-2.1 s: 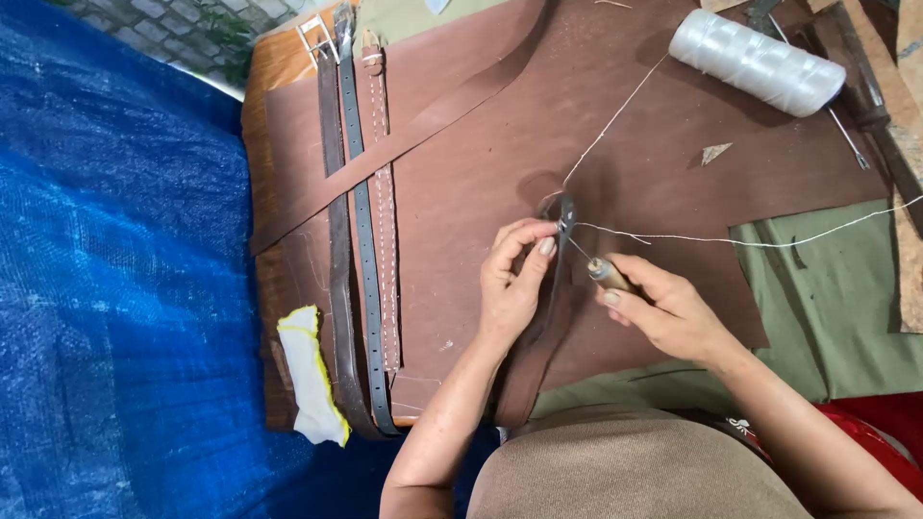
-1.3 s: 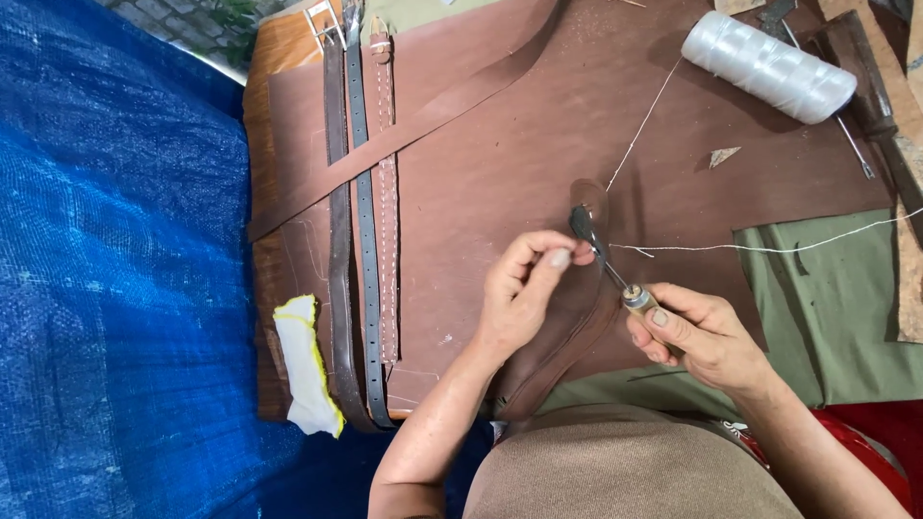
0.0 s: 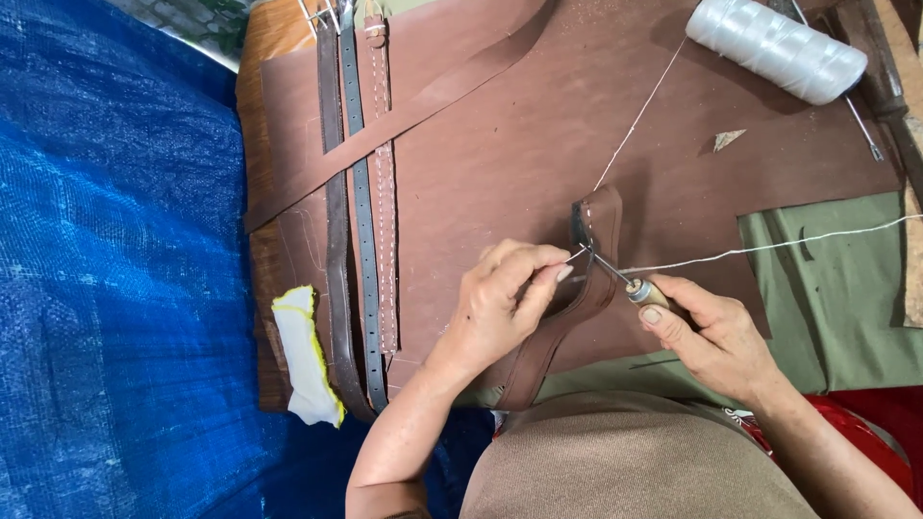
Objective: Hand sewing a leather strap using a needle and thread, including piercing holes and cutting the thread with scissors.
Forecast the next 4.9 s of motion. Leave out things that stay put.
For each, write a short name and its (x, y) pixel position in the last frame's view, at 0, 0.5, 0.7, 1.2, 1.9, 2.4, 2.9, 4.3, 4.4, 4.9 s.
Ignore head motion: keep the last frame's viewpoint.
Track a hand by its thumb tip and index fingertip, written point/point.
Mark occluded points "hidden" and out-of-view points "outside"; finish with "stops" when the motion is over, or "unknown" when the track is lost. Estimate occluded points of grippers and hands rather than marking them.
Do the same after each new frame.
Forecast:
brown leather strap with dark backing and partial stitching: (591, 285) (591, 293) (588, 297) (587, 294) (582, 286) (568, 278) (562, 279) (546, 270) (546, 271) (552, 276)
wooden-handled sewing awl: (640, 291) (634, 299) (630, 304) (629, 301) (622, 290) (608, 281) (603, 278) (598, 292) stops
white sewing thread: (649, 268) (646, 260) (646, 258) (642, 261) (642, 266) (634, 248) (631, 251) (622, 251) (621, 253) (624, 274)
left hand: (561, 272)/(563, 258) (563, 257)/(564, 251) (566, 254)/(568, 247) (560, 251)/(558, 257) (561, 262)/(565, 257) (529, 249)/(535, 252) (544, 247)/(544, 230) (532, 240)/(531, 236) (532, 240)/(531, 235) (556, 251)/(556, 220)
right hand: (649, 315)/(638, 290) (641, 320)/(635, 306) (639, 326)/(627, 308) (637, 324)/(622, 299) (626, 303)/(620, 285) (606, 303)/(613, 289) (604, 297)/(611, 282) (596, 314)/(604, 296) (598, 313)/(599, 304) (610, 301)/(602, 313)

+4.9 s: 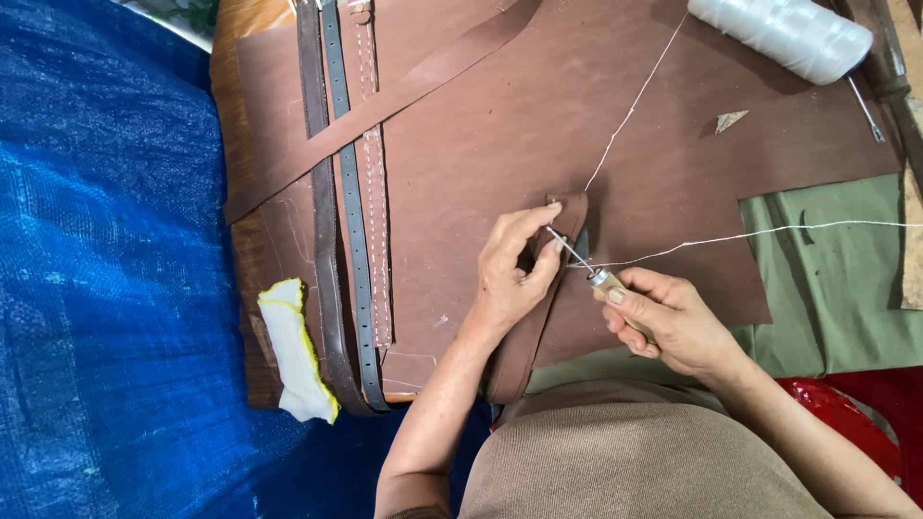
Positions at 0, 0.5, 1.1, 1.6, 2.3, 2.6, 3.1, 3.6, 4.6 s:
brown leather strap with dark backing and partial stitching: (554, 265) (559, 241) (568, 205) (565, 210) (575, 208) (578, 207) stops
wooden-handled sewing awl: (601, 280) (613, 261) (626, 206) (621, 213) (613, 158) (613, 155) (614, 152) (623, 147) (615, 153)
white sewing thread: (627, 262) (662, 250) (609, 239) (605, 246) (606, 243) (607, 246) stops
left hand: (558, 239)/(558, 207) (556, 199)/(571, 171) (564, 165)/(552, 121) (559, 172)/(542, 128) (572, 181)/(552, 134) (576, 182)/(557, 136) (579, 185)/(566, 139) (572, 179)/(555, 132) (584, 183)/(565, 149)
right hand: (612, 290)/(604, 303) (628, 261)/(609, 288) (629, 212)/(621, 228) (617, 232)/(627, 215) (586, 177)/(589, 158) (587, 176)/(587, 164) (590, 178)/(588, 167) (600, 186)/(602, 176) (596, 172)/(594, 160)

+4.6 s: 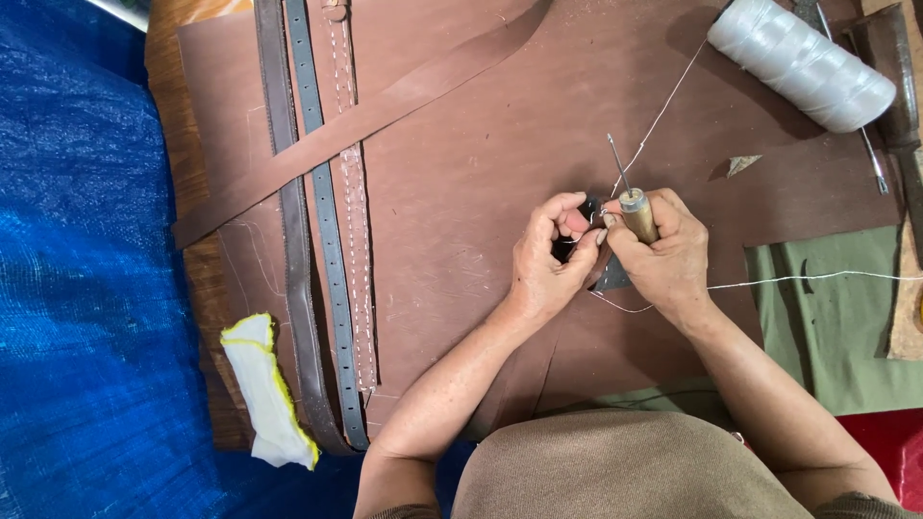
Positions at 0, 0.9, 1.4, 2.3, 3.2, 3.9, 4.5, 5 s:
wooden-handled sewing awl: (633, 202) (639, 200) (654, 207) (631, 199) (643, 196) (655, 201) (647, 205) (657, 209)
white sewing thread: (625, 308) (627, 308) (625, 304) (624, 304) (625, 304) (622, 302) (602, 226) (602, 215)
left hand: (598, 233)/(581, 198) (589, 235)/(573, 191) (581, 223)/(560, 188) (590, 231)/(581, 199) (590, 230)/(578, 196) (579, 222)/(561, 190) stops
right hand: (611, 220)/(610, 208) (613, 233)/(611, 225) (623, 226)/(623, 214) (592, 220)/(596, 210) (613, 230)/(611, 220) (617, 224)/(616, 208) (602, 232)/(607, 228) (611, 226)/(619, 212)

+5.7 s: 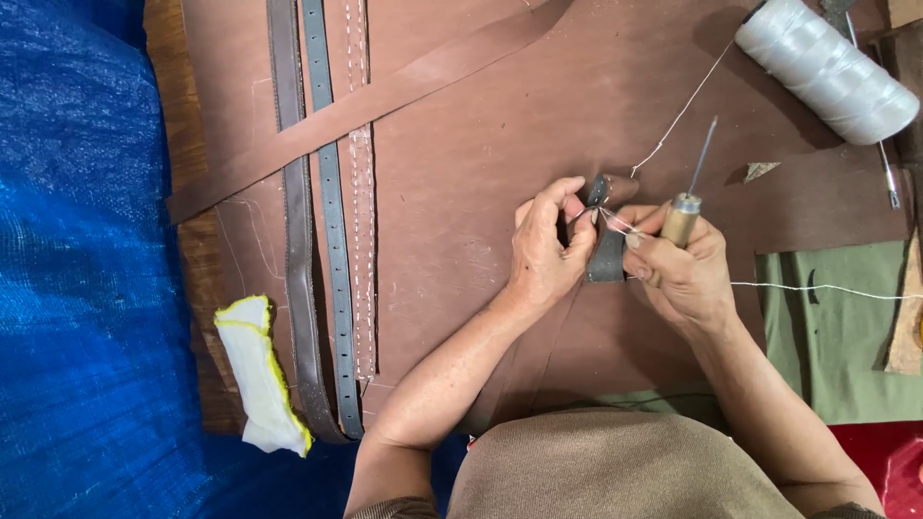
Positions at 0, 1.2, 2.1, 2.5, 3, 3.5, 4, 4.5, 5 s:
brown leather strap with dark backing and partial stitching: (598, 245) (608, 252) (599, 250) (602, 249) (605, 246) (605, 252) stops
wooden-handled sewing awl: (685, 206) (722, 208) (898, 402) hidden hidden hidden (655, 285) (668, 262) (667, 278)
white sewing thread: (620, 223) (621, 237) (641, 336) (684, 291) (717, 255) (736, 235) stops
left hand: (590, 216)/(580, 181) (598, 228)/(592, 189) (591, 221)/(585, 194) (599, 218)/(591, 196) (602, 219)/(593, 200) (605, 232)/(603, 207) (612, 237)/(616, 212) (607, 241)/(616, 217) (601, 226)/(611, 217)
right hand: (624, 241)/(635, 235) (659, 238)/(665, 218) (825, 422)/(797, 377) unknown

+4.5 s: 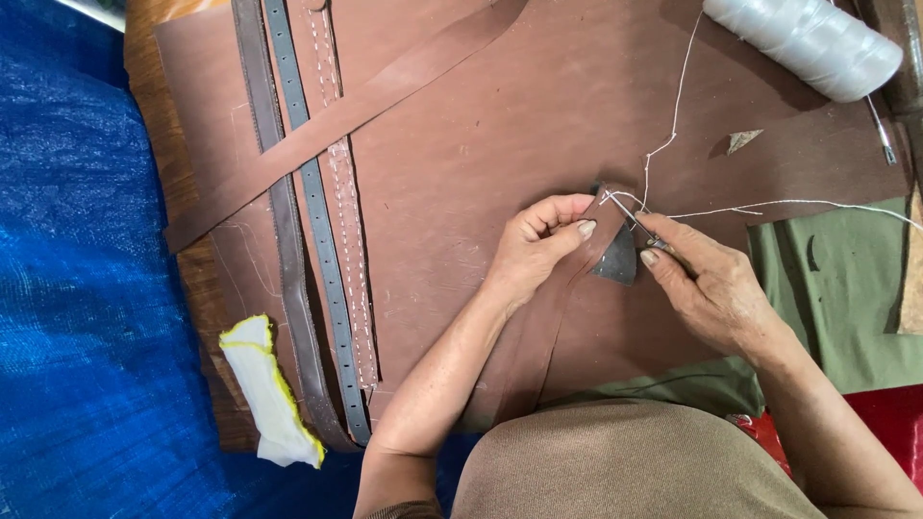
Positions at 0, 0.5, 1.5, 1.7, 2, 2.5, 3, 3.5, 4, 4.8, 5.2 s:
brown leather strap with dark backing and partial stitching: (590, 248) (587, 244) (584, 244) (585, 243) (588, 243) (599, 246) (610, 250) (625, 266) (666, 280) (729, 277) (725, 275)
wooden-handled sewing awl: (653, 242) (656, 259) (660, 265) (657, 261) (657, 264) (647, 260) (643, 254) (650, 266) hidden hidden hidden
white sewing thread: (707, 212) (707, 212) (707, 212) (707, 212) (707, 212) (707, 212) (707, 212) (707, 212) (707, 212) (823, 251) (815, 251)
left hand: (589, 227)/(597, 202) (582, 213)/(591, 203) (576, 210)/(579, 201) (575, 212)/(573, 195) (575, 216)/(579, 196) (585, 225)/(591, 207) (596, 240)/(596, 211) (610, 258)/(612, 227) (651, 275)/(651, 248) (693, 306)/(693, 273) (685, 306)/(688, 274)
right hand: (652, 259)/(642, 217) (652, 276)/(646, 245) (653, 278)/(652, 261) (650, 272)/(647, 254) (653, 275)/(651, 258) (643, 273)/(641, 252) (635, 263)/(634, 245) (637, 272)/(638, 259) (688, 286)/(683, 265) (720, 266)/(695, 264) (718, 274)/(707, 257)

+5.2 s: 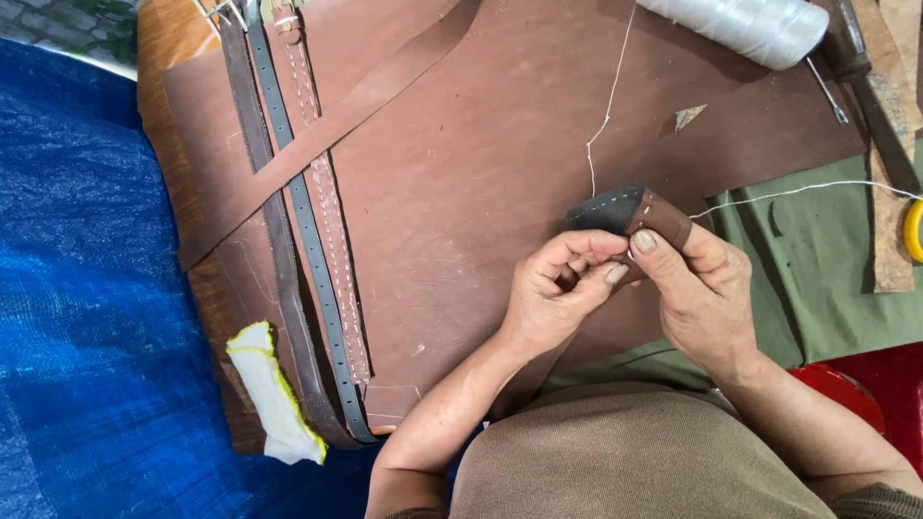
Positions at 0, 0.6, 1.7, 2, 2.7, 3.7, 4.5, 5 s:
brown leather strap with dark backing and partial stitching: (649, 235) (647, 242) (636, 244) (636, 244) (657, 240) (657, 231) (649, 265) (643, 261)
white sewing thread: (728, 205) (733, 210) (720, 215) (720, 218) (742, 212) (744, 216) (710, 209) (678, 244)
left hand: (621, 270)/(621, 239) (606, 267)/(612, 262) (600, 266)/(598, 289) (598, 266)/(604, 287) (633, 279)/(631, 285) (630, 279)/(630, 290) (637, 273)/(634, 279) (632, 268)/(621, 277)
right hand: (639, 234)/(629, 220) (641, 245)/(632, 214) (634, 251)/(626, 223) (631, 245)/(625, 245) (640, 231)/(629, 238) (647, 233)/(635, 239) (671, 259)/(670, 239) (697, 257)/(684, 255)

